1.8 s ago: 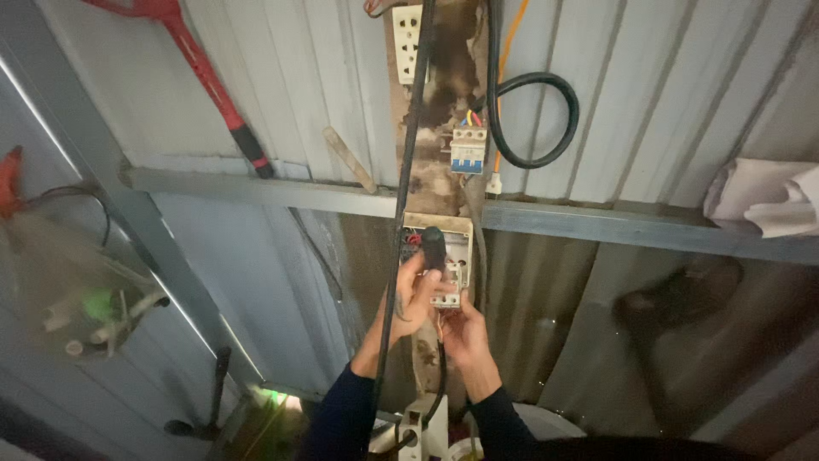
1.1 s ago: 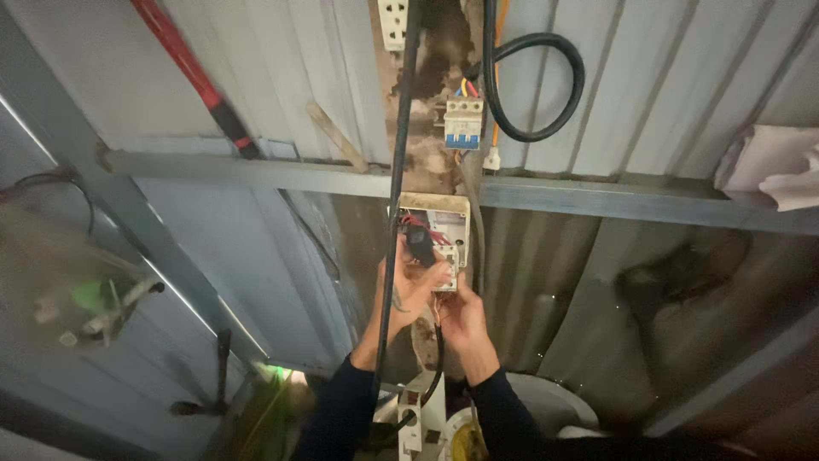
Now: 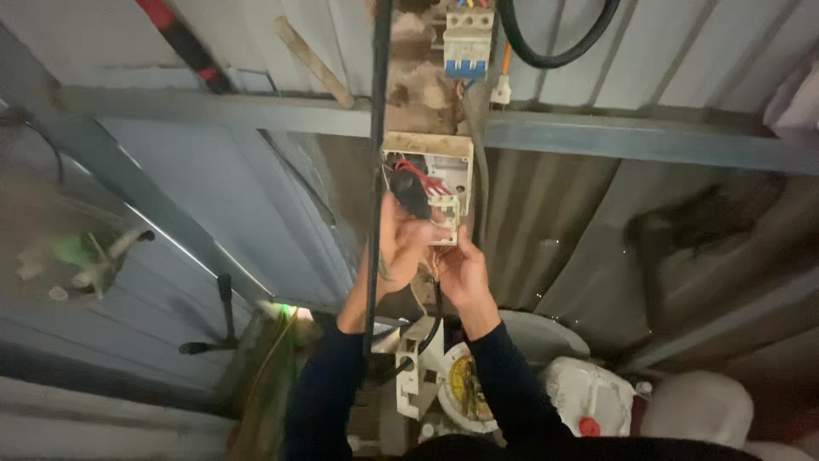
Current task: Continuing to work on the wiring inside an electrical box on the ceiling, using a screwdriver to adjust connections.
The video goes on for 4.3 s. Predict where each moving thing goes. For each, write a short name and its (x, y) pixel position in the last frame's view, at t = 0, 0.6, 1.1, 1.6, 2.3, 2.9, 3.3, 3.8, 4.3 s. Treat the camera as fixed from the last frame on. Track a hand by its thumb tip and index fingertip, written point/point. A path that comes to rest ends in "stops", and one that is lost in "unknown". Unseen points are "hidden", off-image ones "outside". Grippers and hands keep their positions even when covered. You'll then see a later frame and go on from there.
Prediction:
black-handled screwdriver: (412, 196) (419, 212) (402, 213) (382, 205) (400, 216) (392, 209) (405, 200) stops
left hand: (438, 242)/(419, 200) (434, 239)/(399, 202) (428, 237)/(391, 196) (405, 229)/(379, 196) (416, 234)/(391, 199) (424, 224)/(383, 181) (417, 238)/(392, 198) (409, 231)/(403, 197) (402, 227)/(407, 206)
right hand: (465, 227)/(438, 239) (462, 229)/(436, 237) (461, 235)/(436, 233) (467, 235)/(442, 226) (463, 230)/(439, 223) (466, 228)/(442, 219) (461, 230)/(436, 231) stops

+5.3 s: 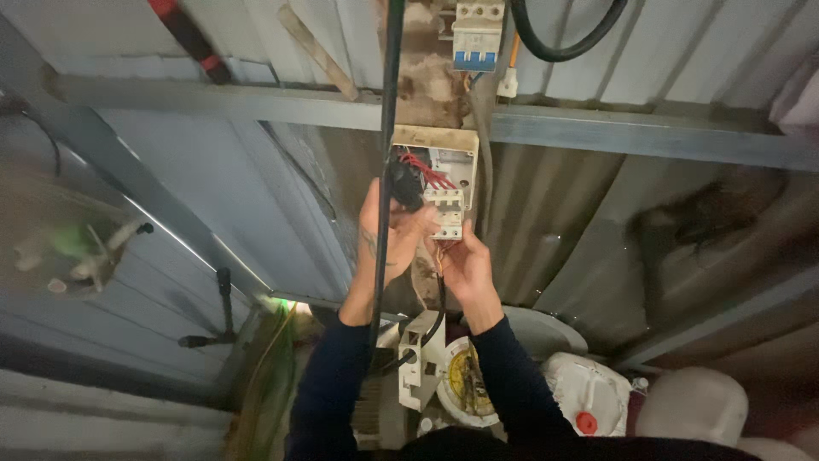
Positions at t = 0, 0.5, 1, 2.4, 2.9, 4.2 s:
black-handled screwdriver: (407, 187) (408, 186) (413, 188) (424, 262) (374, 250) (376, 180)
white three-pole circuit breaker: (445, 214) (446, 214) (448, 214) (446, 212) (450, 215) (414, 184)
long black cable: (385, 160) (385, 160) (385, 160) (392, 174) (400, 192) (485, 185)
white plastic box cover: (421, 360) (421, 360) (421, 360) (431, 370) (417, 383) hidden
left hand: (430, 215)/(408, 184) (428, 222)/(415, 193) (423, 217)/(424, 199) (447, 265)/(440, 292) (401, 259)/(401, 269) (402, 190)/(373, 199)
right hand: (470, 224)/(446, 217) (472, 223)/(445, 216) (473, 225)/(446, 217) (473, 214)/(438, 218) (466, 215)/(444, 217) (452, 182)/(441, 203)

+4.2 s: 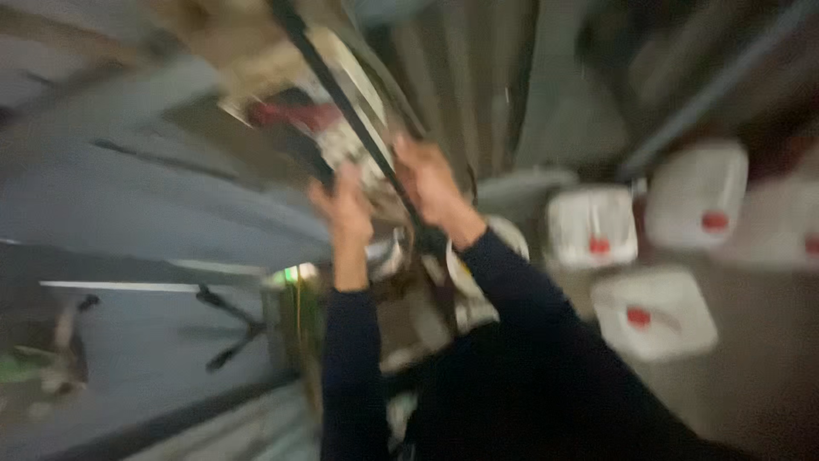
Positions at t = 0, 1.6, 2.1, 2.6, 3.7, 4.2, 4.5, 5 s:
black-handled screwdriver: (311, 160) hidden hidden (383, 179) (380, 203) (384, 193) (396, 170) (388, 170)
white three-pole circuit breaker: (356, 151) hidden (236, 267) (412, 168) (412, 172) (418, 167) (424, 148) (428, 147)
grey cable with coloured wire ends: hidden (474, 140) (568, 226) (554, 233) (490, 220) (484, 210) (485, 216) (465, 232)
right hand: (395, 142)/(391, 169) (485, 118)/(469, 124) (570, 198)/(567, 202) (555, 238)/(544, 247) (490, 222)/(486, 239) (483, 214)/(478, 212) (484, 225)/(479, 216) (468, 243)/(453, 245)

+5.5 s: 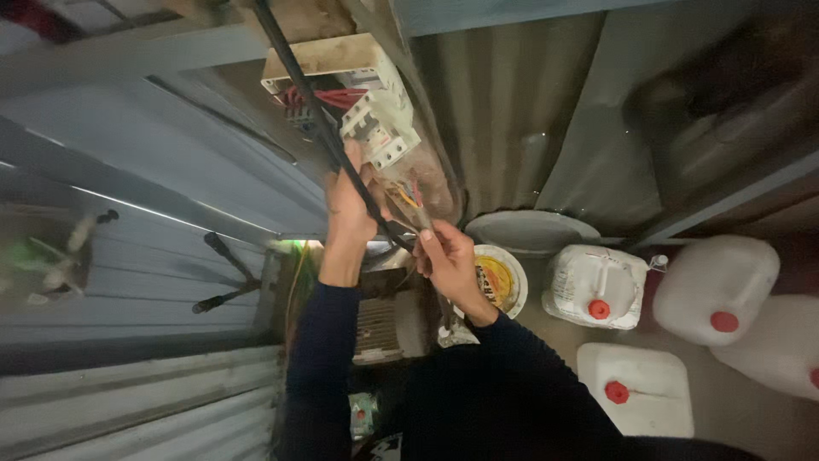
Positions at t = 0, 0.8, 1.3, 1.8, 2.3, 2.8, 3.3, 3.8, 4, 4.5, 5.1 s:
black-handled screwdriver: (328, 149) (324, 149) (324, 147) (326, 147) (328, 148) (330, 145) (327, 140) (319, 135) (316, 135) (312, 135) (307, 125)
grey cable with coloured wire ends: (426, 228) (432, 216) (434, 213) (437, 209) (437, 208) (434, 212) (430, 204) (437, 195) (435, 199) (424, 201) (422, 199)
left hand: (355, 150)/(368, 186) (343, 158)/(353, 187) (355, 146)/(360, 184) (357, 149)/(360, 178) (364, 147)/(365, 173) (366, 150)/(363, 173) (363, 146)/(358, 165) (359, 148)/(359, 168) (354, 147)/(354, 166) (350, 144)/(337, 184) (343, 138)/(338, 180)
right hand: (427, 238)/(417, 232) (433, 227)/(427, 235) (437, 226)/(431, 239) (442, 225)/(430, 228) (439, 223)/(426, 220) (435, 226)/(422, 197) (420, 207)/(414, 166) (423, 197)/(411, 160) (419, 201)/(410, 167) (405, 177)/(399, 187) (399, 173)/(400, 186)

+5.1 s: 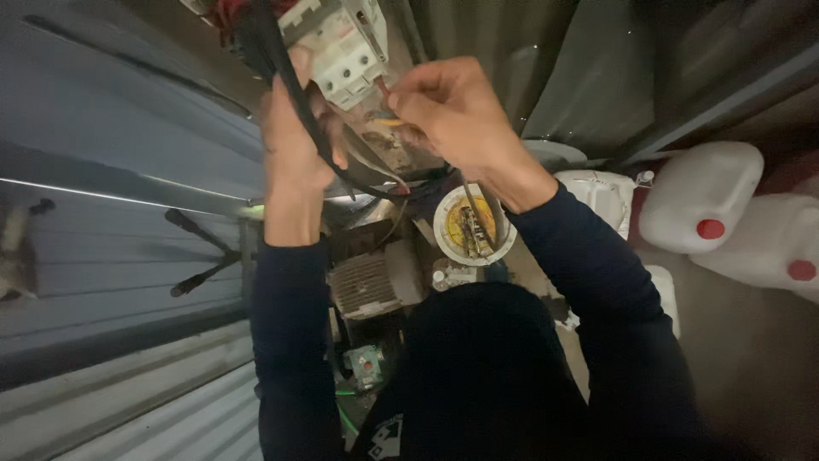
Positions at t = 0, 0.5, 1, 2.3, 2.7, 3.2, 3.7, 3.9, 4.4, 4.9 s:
black-handled screwdriver: (256, 49) (243, 42) (244, 44) (236, 25) (235, 36) (255, 44) (271, 51) (275, 53) (283, 58) (285, 61)
white three-pole circuit breaker: (338, 54) (333, 55) (338, 52) (329, 48) (330, 46) (339, 52) (349, 50) (347, 52) (351, 56) (353, 60)
grey cable with coloured wire ends: (422, 134) (413, 128) (445, 168) (431, 150) (415, 140) (398, 149) stops
left hand: (308, 63)/(311, 123) (270, 64)/(315, 71) (275, 42)/(329, 43) (262, 40)/(320, 46) (265, 30)/(305, 94) (286, 46)/(328, 67) (308, 60)/(341, 66) (317, 62)/(326, 97) (329, 72)/(323, 111) (332, 75)/(325, 117)
right hand: (389, 103)/(393, 121) (381, 97)/(378, 118) (425, 133)/(428, 157) (398, 130)/(398, 116) (385, 116)/(388, 119) (391, 112)/(390, 100) (396, 112)/(395, 93) (391, 107)/(396, 99) (397, 113)/(400, 100) (391, 107)/(395, 95)

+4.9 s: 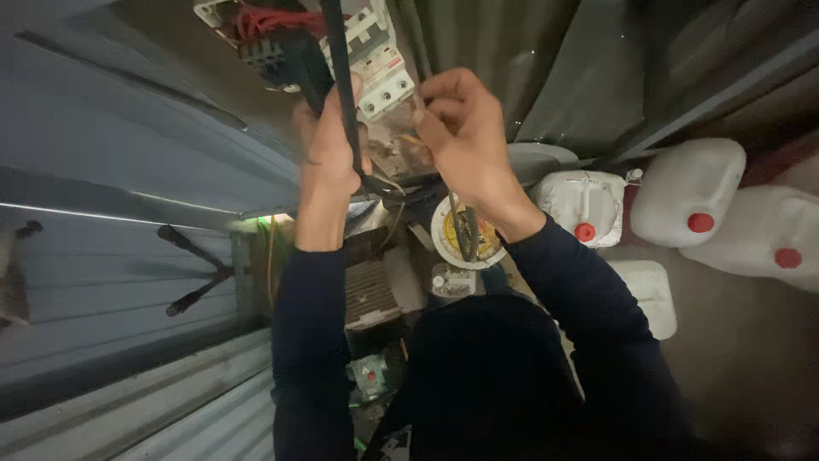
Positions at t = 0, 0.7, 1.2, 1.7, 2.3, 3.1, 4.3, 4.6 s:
black-handled screwdriver: (308, 72) (311, 79) (314, 79) outside (277, 186) (301, 130) (335, 161) (335, 161)
white three-pole circuit breaker: (376, 69) (375, 74) (371, 73) (360, 78) (363, 71) (367, 54) (357, 37) (358, 36)
left hand: (356, 84)/(347, 127) (355, 92)/(355, 126) (358, 91)/(345, 118) (148, 363)/(167, 319) (268, 241)/(338, 167) (251, 152)/(335, 92) (305, 224)/(364, 122) (249, 174)/(323, 88)
right hand: (417, 115)/(420, 103) (413, 116)/(399, 85) (408, 89)/(403, 128) (405, 102)/(394, 102) (405, 104)/(394, 104) (404, 97)/(391, 101) (408, 92)/(394, 96) (413, 95)/(398, 102)

